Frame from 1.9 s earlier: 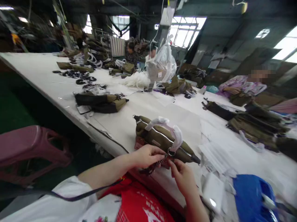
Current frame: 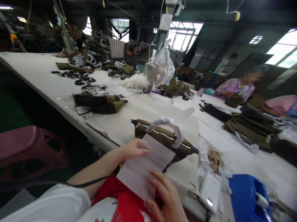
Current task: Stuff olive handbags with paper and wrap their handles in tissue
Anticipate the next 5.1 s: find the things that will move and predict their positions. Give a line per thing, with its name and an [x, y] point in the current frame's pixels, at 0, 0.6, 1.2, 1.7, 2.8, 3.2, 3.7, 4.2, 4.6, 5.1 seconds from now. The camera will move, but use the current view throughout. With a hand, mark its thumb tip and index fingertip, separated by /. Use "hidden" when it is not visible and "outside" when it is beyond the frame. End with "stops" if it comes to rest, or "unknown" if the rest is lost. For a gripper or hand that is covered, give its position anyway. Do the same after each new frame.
white tissue sheet: [145, 168] [139, 167] [165, 174] hidden [168, 178] [163, 171] [153, 167] [142, 179] [138, 182] [153, 167]
left hand: [150, 152]/[150, 151] [141, 154]/[148, 153] [173, 150]/[176, 153] unknown
right hand: [153, 196]/[150, 183] [178, 160]/[177, 162] [177, 164]/[177, 164] [175, 166]/[173, 168] [187, 163]/[188, 165] [175, 154]/[170, 154] [167, 151]/[171, 160] [166, 150]/[168, 158] [165, 153]/[167, 162] [172, 153]/[169, 160]

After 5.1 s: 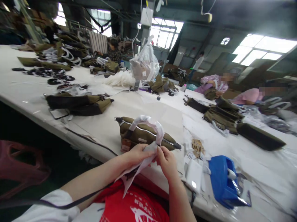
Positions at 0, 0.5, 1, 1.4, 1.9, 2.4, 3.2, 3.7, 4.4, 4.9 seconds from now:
white tissue sheet: [141, 164] [146, 162] [146, 161] [144, 161] [140, 163] [140, 166] [139, 157] [143, 144] [139, 147] [137, 148]
left hand: [157, 152]/[155, 157] [158, 152]/[154, 154] [158, 152]/[154, 154] [157, 151]/[154, 153] [155, 150]/[154, 153] [154, 151]/[154, 153] [141, 164]/[140, 154] [135, 155]/[143, 142] [131, 158]/[129, 138] [125, 158]/[131, 150]
right hand: [158, 148]/[156, 155] [253, 188]/[251, 192] [250, 208]/[248, 211] [222, 188]/[221, 191] [154, 148]/[157, 158] [156, 152]/[154, 154] [141, 156]/[143, 164] [141, 147]/[138, 158] [147, 141]/[143, 153] [145, 143]/[141, 154]

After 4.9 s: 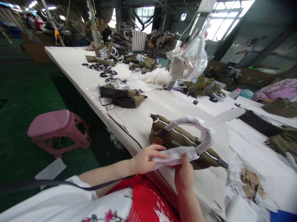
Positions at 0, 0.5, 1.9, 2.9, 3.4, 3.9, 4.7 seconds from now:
white tissue sheet: [174, 157] [175, 157] [169, 157] [174, 156] [179, 166] [181, 168] [177, 163]
left hand: [159, 163]/[168, 158] [155, 163]/[169, 163] [154, 163]/[152, 166] [161, 164]/[153, 161] [172, 179]/[173, 175] [168, 184]/[185, 160] [175, 171]/[176, 160]
right hand: [184, 154]/[175, 164] [173, 156]/[169, 163] [177, 155]/[172, 163] [180, 154]/[176, 163] [190, 158]/[185, 165] [185, 161]/[185, 168] [182, 157]/[181, 163]

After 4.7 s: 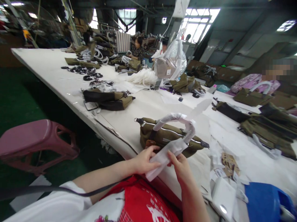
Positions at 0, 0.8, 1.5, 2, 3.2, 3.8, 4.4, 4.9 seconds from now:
olive handbag with wrapped handles: [168, 136] [168, 136] [168, 136] [168, 136] [168, 136] [168, 136] [168, 136] [163, 140]
white tissue sheet: [165, 158] [168, 164] [171, 162] [170, 159] [170, 161] [168, 163] [169, 164] [164, 165]
left hand: [163, 166]/[164, 155] [170, 171]/[164, 174] [171, 171]/[166, 172] [167, 170]/[165, 171] [165, 165]/[164, 164] [162, 164]/[163, 163] [134, 130]/[133, 125] [137, 135]/[136, 129]
right hand: [169, 151]/[169, 157] outside outside [207, 192]/[206, 195] [163, 167]/[161, 171] [166, 167]/[164, 167] [194, 147]/[203, 132] [185, 149]/[187, 143]

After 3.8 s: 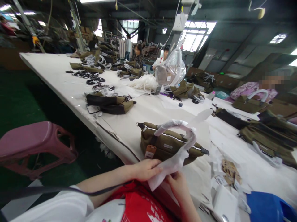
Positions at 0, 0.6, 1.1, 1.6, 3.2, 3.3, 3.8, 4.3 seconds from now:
olive handbag with wrapped handles: [170, 145] [170, 145] [163, 145] [165, 145] hidden hidden hidden hidden
olive handbag with wrapped handles: [107, 100] [107, 100] [107, 100] [107, 100] [107, 100] [107, 100] [106, 97] [169, 151]
white tissue sheet: [168, 168] [169, 169] [164, 170] [156, 170] hidden hidden hidden hidden
left hand: [162, 169]/[162, 168] [134, 134]/[134, 129] [137, 139]/[136, 133] [137, 142]/[138, 136] [124, 121]/[123, 112] [118, 112]/[117, 102] [114, 96]/[114, 96] [163, 177]/[171, 171]
right hand: [166, 172]/[164, 172] [193, 152]/[202, 138] [184, 154]/[186, 148] [179, 159]/[181, 147] unknown

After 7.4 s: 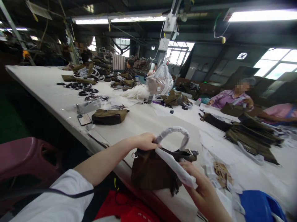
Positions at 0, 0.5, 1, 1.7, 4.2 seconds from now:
olive handbag with wrapped handles: [158, 170] [166, 174] [171, 191] [163, 178] hidden
left hand: [160, 147]/[154, 149] [157, 143]/[154, 144] [160, 157]/[164, 159] [164, 154]/[156, 153] [141, 131]/[142, 141]
right hand: [184, 181]/[178, 173] outside [176, 201]/[167, 194] [172, 181]/[168, 178] unknown

